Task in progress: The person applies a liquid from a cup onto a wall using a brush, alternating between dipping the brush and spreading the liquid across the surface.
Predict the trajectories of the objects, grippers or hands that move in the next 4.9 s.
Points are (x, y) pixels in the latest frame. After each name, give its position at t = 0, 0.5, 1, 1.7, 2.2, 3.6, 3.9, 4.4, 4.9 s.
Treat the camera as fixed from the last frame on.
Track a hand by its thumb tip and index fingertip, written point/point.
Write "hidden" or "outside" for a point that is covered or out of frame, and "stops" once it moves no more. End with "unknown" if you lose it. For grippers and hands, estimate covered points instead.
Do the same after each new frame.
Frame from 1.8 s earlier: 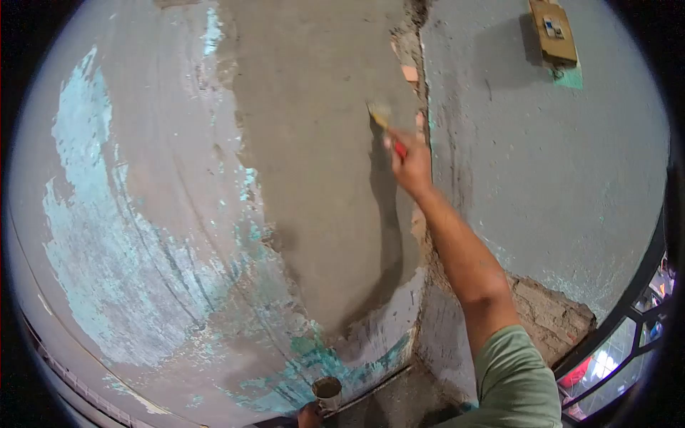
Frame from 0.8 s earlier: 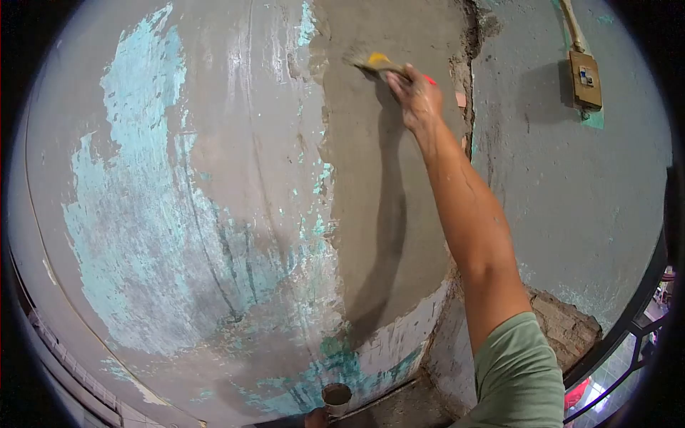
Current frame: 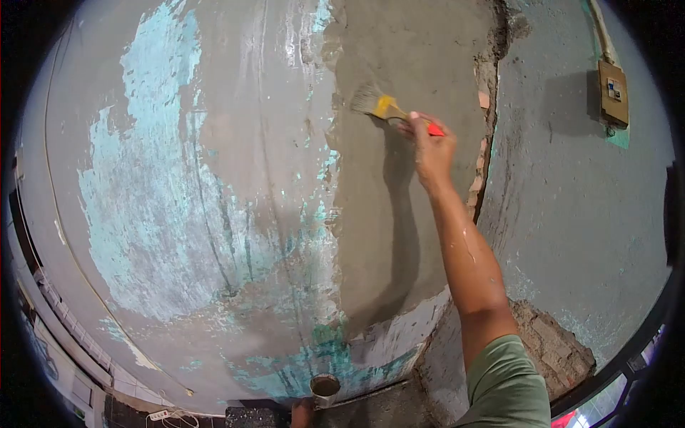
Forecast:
yellow paintbrush with red handle tip: (390, 109) (447, 113) (357, 156) (364, 196) (373, 201) hidden hidden hidden outside
white mug: (324, 389) (320, 393) (327, 391) (309, 395) (297, 393) outside outside outside outside
left hand: (310, 399)/(316, 397) (311, 405)/(314, 402) (320, 405)/(319, 399) (296, 406)/(295, 403) (283, 404)/(286, 400) outside outside outside outside
right hand: (414, 111)/(409, 112) (459, 114)/(458, 114) (376, 160)/(379, 149) (373, 227)/(375, 213) (389, 231)/(385, 226) unknown

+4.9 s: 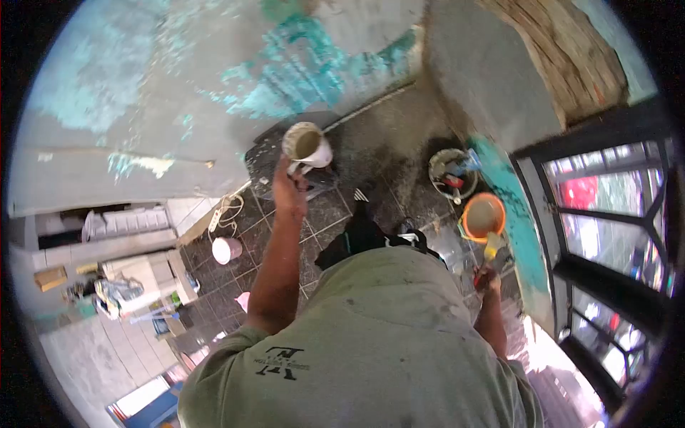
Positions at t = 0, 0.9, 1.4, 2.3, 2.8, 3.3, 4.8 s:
yellow paintbrush with red handle tip: (490, 253) hidden hidden (314, 81) (312, 50) outside outside
white mug: (307, 146) (345, 154) (367, 160) (332, 102) (298, 73) (293, 58) (284, 81)

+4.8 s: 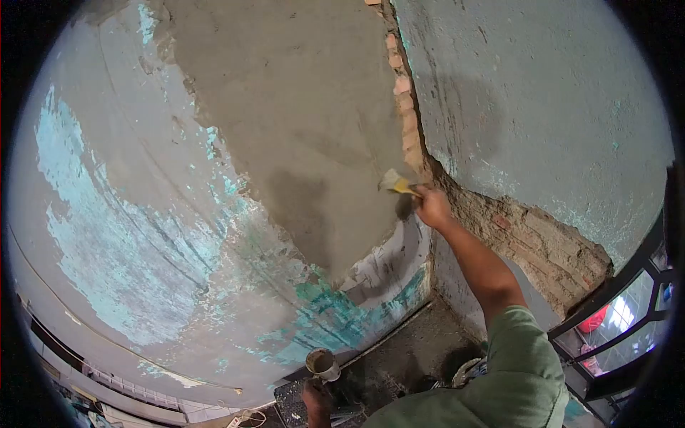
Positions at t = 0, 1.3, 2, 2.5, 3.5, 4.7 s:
yellow paintbrush with red handle tip: (404, 186) (393, 185) (404, 177) (388, 173) (409, 145) hidden
white mug: (323, 366) (320, 361) (316, 365) (320, 365) (318, 382) (325, 394)
left hand: (314, 383)/(318, 387) (317, 377)/(319, 379) (303, 380)/(310, 380) (311, 381)/(321, 383) (311, 395)/(320, 399) (307, 395)/(318, 395)
right hand: (414, 193)/(411, 183) (406, 200)/(404, 191) (423, 191)/(413, 180) (417, 188)/(403, 176) (408, 152)/(413, 149) (485, 427)/(490, 427)

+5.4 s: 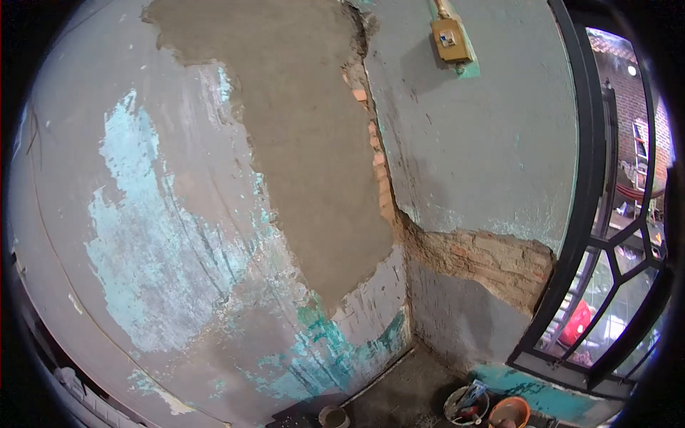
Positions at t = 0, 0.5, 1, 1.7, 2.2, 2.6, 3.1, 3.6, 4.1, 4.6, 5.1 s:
yellow paintbrush with red handle tip: hidden hidden hidden hidden (506, 396) (470, 414) (448, 426) (427, 405) (392, 373) (369, 290) (396, 235)
white mug: (333, 417) outside outside outside outside outside outside (413, 414) (370, 380) (342, 363) (327, 369)
left hand: (330, 404)/(338, 410) outside outside outside outside outside outside (391, 417)/(404, 422) (349, 380)/(362, 387) (322, 368)/(333, 376) (311, 374)/(322, 375)
right hand: (488, 417)/(496, 415) (500, 385)/(505, 380) (509, 386)/(512, 379) (510, 385)/(512, 377) (520, 403)/(520, 394) (492, 414)/(488, 407) (471, 417)/(465, 414) (449, 399)/(439, 397) (410, 382)/(412, 374) (381, 301)/(383, 294) (403, 241)/(403, 233)

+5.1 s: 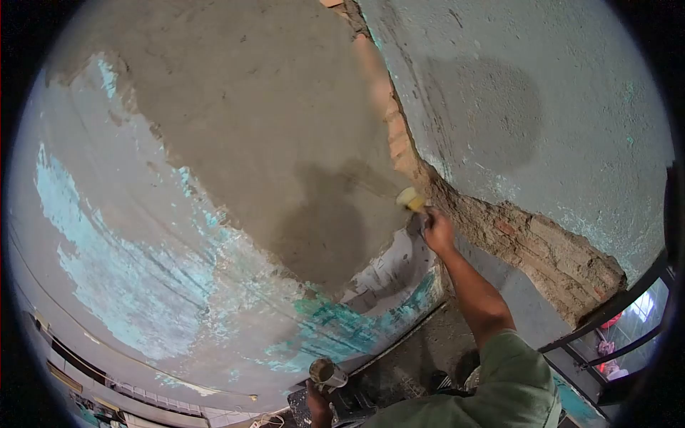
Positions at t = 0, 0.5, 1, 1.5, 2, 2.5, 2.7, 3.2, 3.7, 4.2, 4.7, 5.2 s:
yellow paintbrush with red handle tip: (416, 204) (410, 172) (388, 155) (380, 197) (388, 206) (365, 62) (358, 111) (282, 36) (230, 114) (295, 129) (323, 65) (315, 176)
white mug: (326, 374) (326, 362) (326, 367) (333, 367) (337, 363) (334, 368) (336, 369) (330, 374) (322, 380) (323, 382) (324, 386) (326, 389)
left hand: (307, 382)/(321, 380) (306, 370)/(321, 369) (303, 371)/(320, 378) (312, 373)/(327, 376) (318, 368)/(333, 370) (320, 367)/(334, 369) (322, 365)/(336, 367) (316, 370)/(330, 372) (305, 379)/(320, 380) (305, 386)/(319, 384) (312, 388)/(316, 386) (319, 395)/(318, 391)
right hand: (426, 213)/(426, 201) (422, 185)/(418, 170) (410, 166)/(410, 154) (394, 221)/(391, 205) (406, 226)/(399, 212) (379, 96)/(379, 80) (371, 148)/(367, 119) (303, 67)/(300, 49) (264, 138)/(252, 120) (319, 129)/(315, 128) (332, 59)/(339, 57) (340, 199)/(322, 175)

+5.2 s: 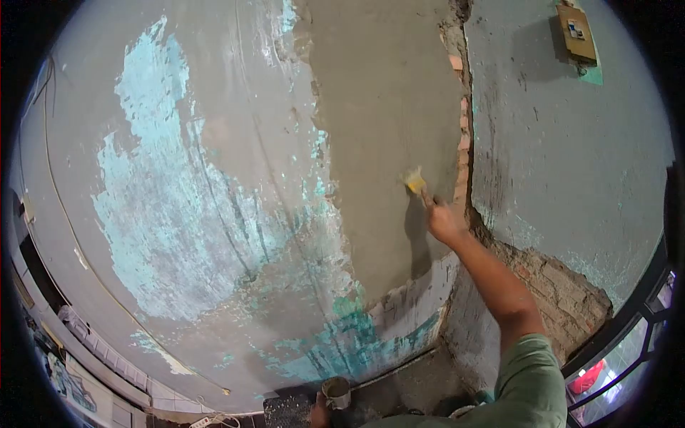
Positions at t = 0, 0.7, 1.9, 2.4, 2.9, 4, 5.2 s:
yellow paintbrush with red handle tip: (417, 187) (412, 234) (446, 248) (407, 284) (395, 347) (434, 324) (404, 295)
white mug: (336, 393) (336, 395) (351, 384) (358, 377) (384, 363) (412, 330) (326, 391)
left hand: (328, 398)/(324, 395) (318, 396)/(326, 394) (337, 386)/(343, 386) (345, 380)/(346, 381) (370, 362)/(370, 369) (393, 327)/(397, 341) (304, 393)/(314, 398)
right hand: (431, 211)/(424, 188) (421, 257)/(419, 238) (454, 262)/(451, 249) (414, 300)/(411, 295) (415, 348)/(410, 346) (449, 339)/(448, 324) (405, 304)/(405, 302)

